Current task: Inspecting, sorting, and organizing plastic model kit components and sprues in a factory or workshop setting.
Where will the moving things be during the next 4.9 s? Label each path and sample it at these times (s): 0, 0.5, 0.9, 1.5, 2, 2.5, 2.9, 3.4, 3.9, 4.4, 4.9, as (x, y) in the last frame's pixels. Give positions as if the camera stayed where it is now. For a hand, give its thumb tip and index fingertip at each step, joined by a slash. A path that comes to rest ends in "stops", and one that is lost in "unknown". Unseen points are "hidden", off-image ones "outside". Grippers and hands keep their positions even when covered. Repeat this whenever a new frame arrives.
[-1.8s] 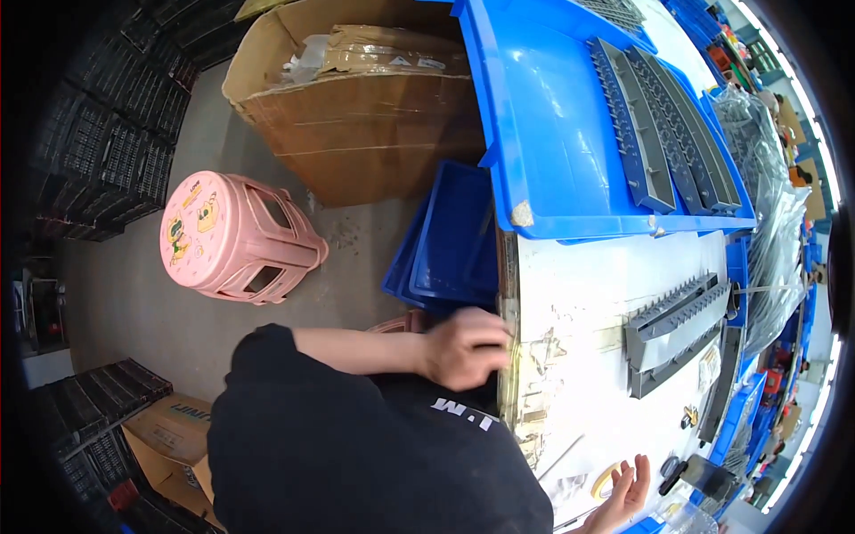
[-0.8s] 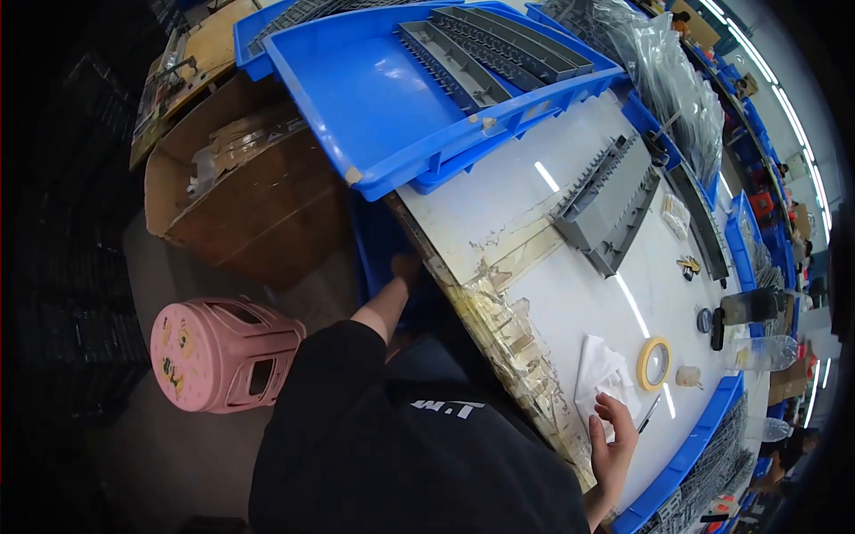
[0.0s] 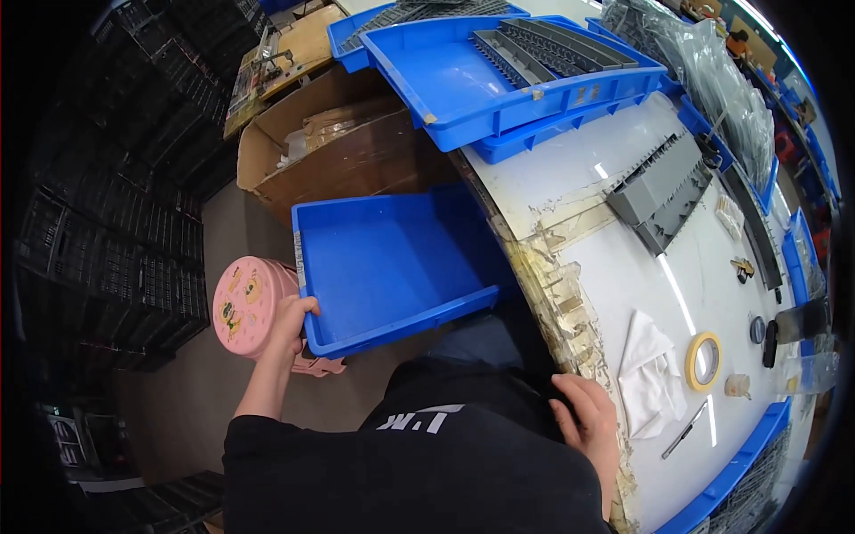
empty blue plastic tray: (394, 267) (416, 255) (461, 239) (474, 259) (472, 246) stops
blue tray of gray hull parts: (501, 73) (501, 73) (501, 73) (501, 73) (500, 72) (496, 54) (369, 86) (169, 263) (216, 317) (238, 304) (283, 171)
left hand: (323, 308)/(326, 304) (352, 298)/(353, 296) (447, 272)/(448, 271) (482, 289)/(476, 303) (426, 73)/(436, 90) (402, 64)/(416, 60) (249, 170)/(263, 140) (180, 355)/(172, 338) (250, 388)/(247, 380) (225, 380)/(227, 408) (615, 201)/(616, 146)
right hand: (560, 403)/(566, 378) (525, 407)/(526, 387) (518, 388)/(519, 366) (573, 348)/(566, 339) (489, 344)/(489, 329) (521, 366)/(513, 343) (530, 387)/(522, 366) (550, 384)/(547, 363) (547, 377)/(546, 356) (564, 401)/(563, 377) (643, 395)/(645, 375)

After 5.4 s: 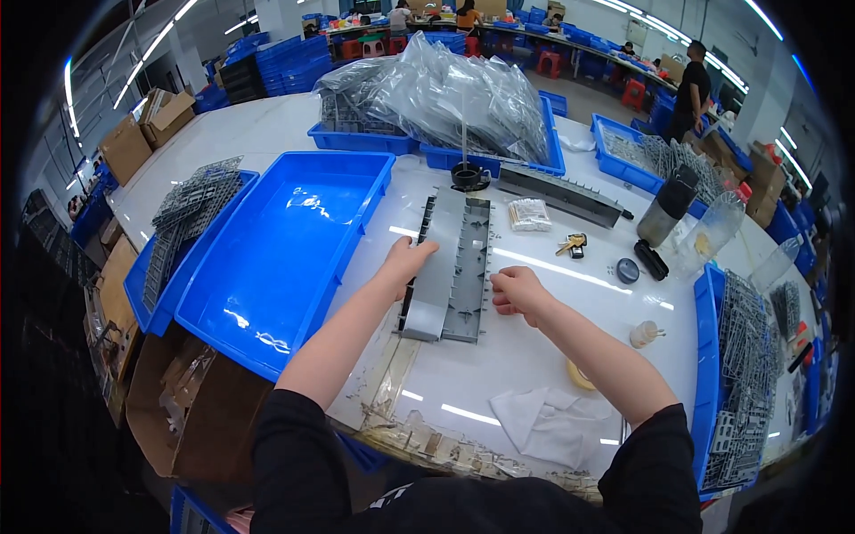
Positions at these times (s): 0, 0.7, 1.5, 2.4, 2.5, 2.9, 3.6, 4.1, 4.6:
gray model hull: (433, 264) (448, 267) (295, 195) (334, 223) stops
gray model hull: (469, 270) (483, 268) (546, 332) (525, 325) (515, 309) (442, 286) (294, 209) (299, 219) (299, 219)
left hand: (433, 244)/(420, 241) (451, 262)/(431, 252) (291, 175)/(300, 184) (370, 193)/(358, 182) (439, 263)/(428, 239) (417, 309)/(425, 289) (283, 206)/(283, 204) (266, 208)/(268, 207) (146, 302)/(142, 306)
right hand: (497, 277)/(495, 279) (494, 290)/(494, 270) (571, 387)/(572, 347) (544, 379)/(551, 340) (532, 368)/(541, 329) (482, 375)/(490, 329) (487, 405)/(481, 393) (490, 403)/(488, 391) (499, 399)/(498, 389)

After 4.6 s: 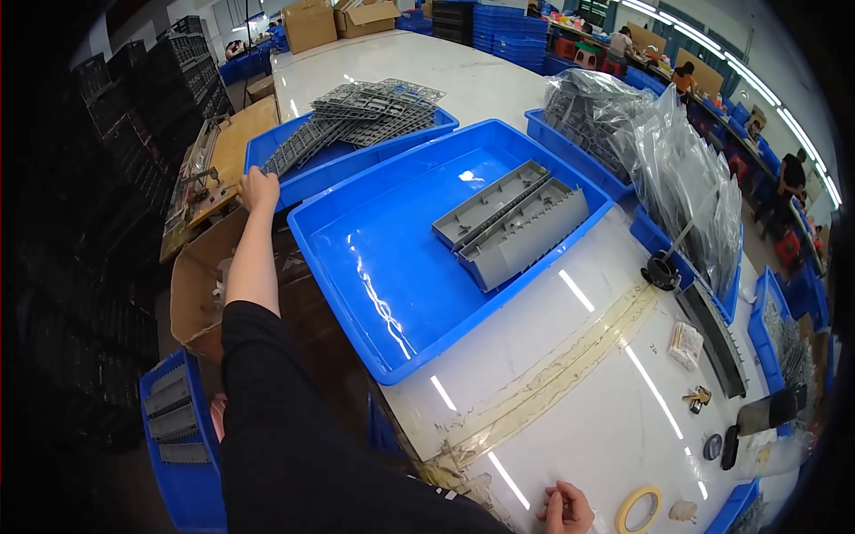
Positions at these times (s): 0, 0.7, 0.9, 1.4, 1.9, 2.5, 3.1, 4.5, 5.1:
long narrow gray sprues: (302, 144) (315, 144) (307, 154) (358, 130) stops
stack of gray sprues: (378, 108) (378, 108) (378, 108) (384, 106) (386, 105) (378, 72) (428, 25) (649, 442) (649, 442)
single gray sprue frame: hidden hidden hidden hidden hidden hidden hidden (630, 507) (650, 486)
left hand: (267, 174)/(261, 174) (307, 169)/(295, 163) (315, 179)/(294, 153) (355, 121)/(370, 91) (367, 115)/(374, 100) (344, 98)/(352, 87) (377, 18)/outside (614, 425)/(655, 431) (641, 447)/(654, 462)
right hand: (553, 494)/(557, 483) (557, 491)/(560, 481) (551, 493)/(556, 483) (549, 499)/(552, 489) (545, 503)/(548, 493) (540, 498)/(545, 487) (547, 490)/(551, 482) outside/(651, 530) (673, 525)/(674, 510)

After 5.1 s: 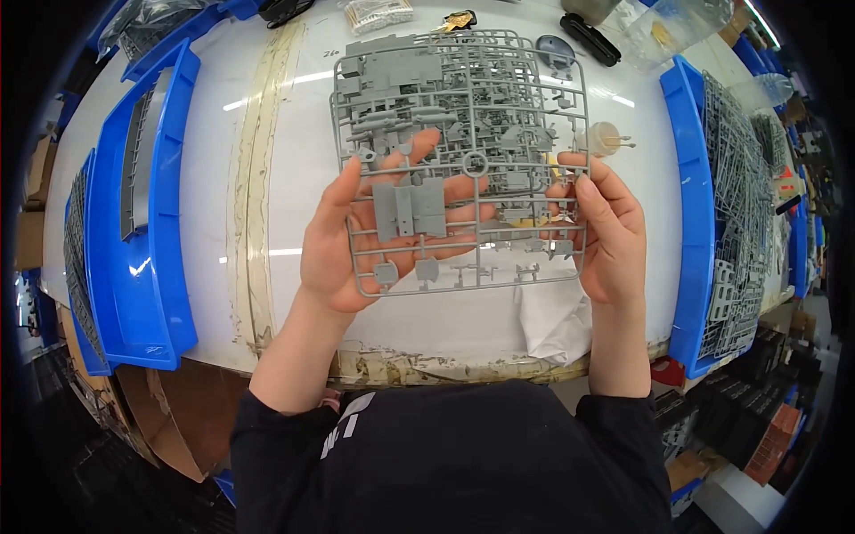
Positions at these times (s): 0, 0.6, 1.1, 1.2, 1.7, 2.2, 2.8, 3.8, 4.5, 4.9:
single gray sprue frame: (461, 167) (458, 164) (463, 170) (465, 171) (464, 177) (482, 193) (481, 199) (494, 181) (469, 181) (439, 190)
slim metal craft knife: (590, 256) (590, 256) (593, 247) (595, 245) (625, 186) (631, 230) (645, 241) (648, 232) (623, 232) (594, 254)
right hand: (587, 180)/(564, 159) (598, 223)/(603, 218) (582, 237)/(584, 227) (584, 232)/(586, 224) (625, 184)/(615, 187) (604, 214)/(596, 209) (610, 220)/(601, 216) (622, 212)/(606, 210) (594, 218)/(579, 218) (561, 245)/(549, 237)

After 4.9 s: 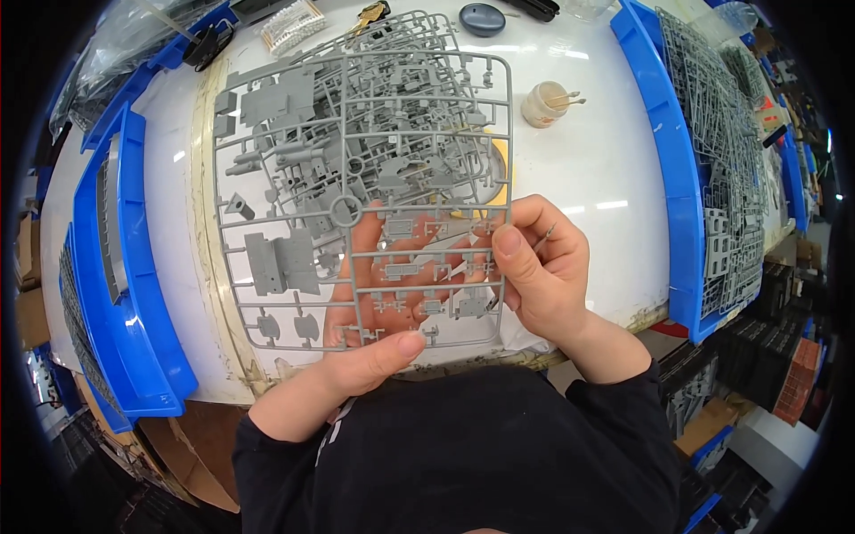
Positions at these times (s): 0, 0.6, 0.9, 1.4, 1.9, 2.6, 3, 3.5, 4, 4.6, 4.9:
single gray sprue frame: (354, 207) (388, 199) (398, 206) (412, 208) (421, 216) stops
slim metal craft knife: (542, 239) hidden hidden hidden (528, 285) stops
left hand: (423, 343)/(373, 204) (379, 325)/(379, 202) (375, 332)/(387, 212) (367, 333)/(397, 214) (365, 337)/(403, 224) (366, 340)/(405, 221) unknown
right hand: (500, 236)/(488, 228) (501, 241)/(465, 221) (497, 270)/(456, 247) (502, 295)/(465, 285) (504, 306)/(469, 299) (503, 309)/(468, 305) (499, 310)/(467, 308) stops

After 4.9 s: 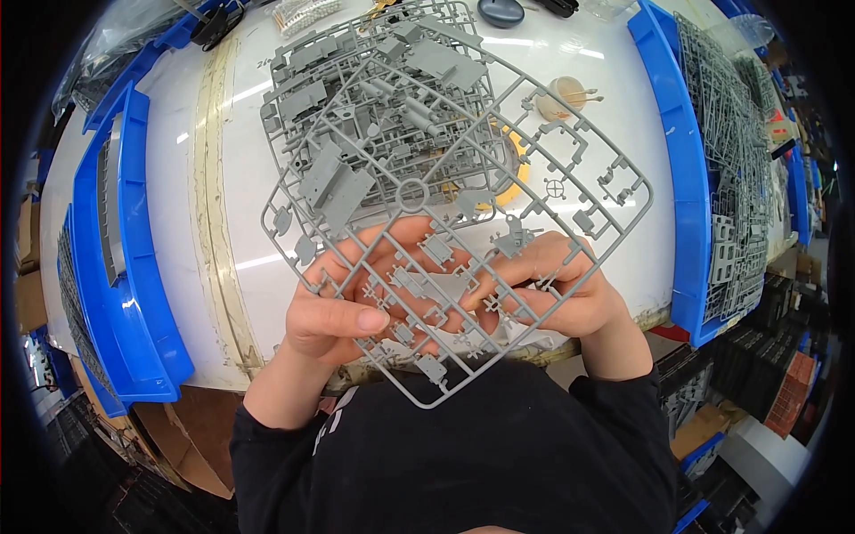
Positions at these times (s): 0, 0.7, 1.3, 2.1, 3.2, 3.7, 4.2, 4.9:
single gray sprue frame: (438, 204) (397, 181) (382, 177) (390, 179) (422, 200) (427, 201) (431, 206) (443, 221)
slim metal craft knife: (541, 284) (554, 260) (565, 238) (584, 233) hidden hidden hidden hidden
left hand: (369, 326)/(414, 212) (371, 308)/(387, 188) unknown
right hand: (506, 303)/(474, 301) (523, 212)/(515, 217) (519, 245)/(518, 242) (541, 224)/(539, 221) (522, 253)/(498, 238) (524, 252)/(499, 238) (521, 278)/(499, 262) (525, 283)/(531, 283)

